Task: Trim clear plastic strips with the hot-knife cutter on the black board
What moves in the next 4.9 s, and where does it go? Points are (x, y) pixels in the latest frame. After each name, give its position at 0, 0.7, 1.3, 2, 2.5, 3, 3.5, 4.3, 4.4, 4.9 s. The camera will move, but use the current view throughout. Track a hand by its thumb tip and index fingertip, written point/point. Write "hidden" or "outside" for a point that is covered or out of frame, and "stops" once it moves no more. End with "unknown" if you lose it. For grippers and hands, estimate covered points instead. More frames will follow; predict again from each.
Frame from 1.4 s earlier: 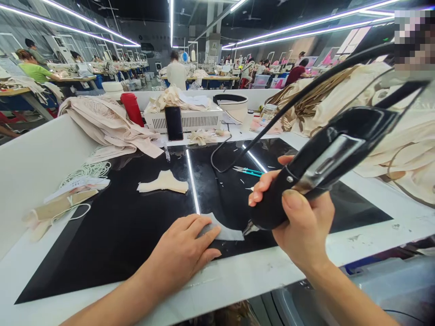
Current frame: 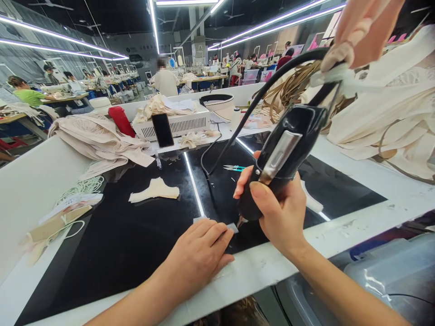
black hot-knife cutter: (279, 158) (279, 157) (279, 158) (285, 163) (286, 164) (284, 164) (241, 168) (207, 176) stops
translucent plastic piece: (206, 225) (207, 222) (206, 222) (206, 223) (229, 230) (208, 229) (206, 230) (203, 240) (203, 241) (200, 244)
left hand: (237, 257)/(233, 233) (240, 256)/(236, 232) (239, 255)/(236, 232) (238, 254)/(235, 231) (231, 249)/(232, 231) (192, 248)/(197, 232) (186, 250)/(187, 248) (188, 251)/(189, 251) (188, 251)/(190, 249) (185, 261)/(188, 249)
right hand: (247, 181)/(255, 175) (246, 179)/(255, 173) (247, 179)/(255, 175) (253, 185)/(257, 180) (252, 186)/(258, 177) (252, 184)/(259, 177) (201, 204)/(221, 177) (172, 209)/(195, 191) stops

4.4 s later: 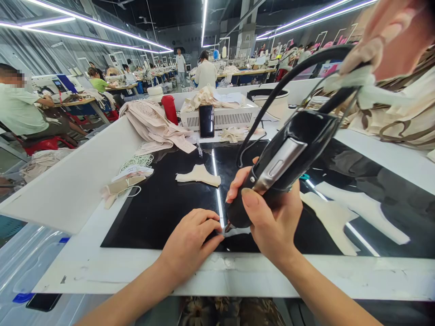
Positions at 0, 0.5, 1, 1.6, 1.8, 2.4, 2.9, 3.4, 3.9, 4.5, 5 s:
black hot-knife cutter: (283, 163) (283, 165) (302, 161) (310, 164) (310, 164) (313, 164) (299, 155) (262, 158) (267, 160) (277, 159) (264, 167)
left hand: (220, 234)/(223, 233) (217, 241)/(222, 232) (219, 237)/(219, 231) (209, 233)/(214, 230) (208, 233)/(217, 229) (211, 241)/(217, 233) (211, 240)/(219, 232) (216, 242)/(221, 232) (216, 242)/(221, 231) (208, 236)/(215, 233) (208, 236)/(216, 230)
right hand: (241, 187)/(257, 176) (235, 187)/(257, 177) (255, 185)/(271, 167) (261, 186)/(277, 168) (262, 188)/(276, 171) (262, 186)/(277, 175) (250, 180)/(265, 166) (224, 182)/(240, 170) (229, 180)/(245, 168) (233, 183)/(248, 169) (227, 189)/(242, 174)

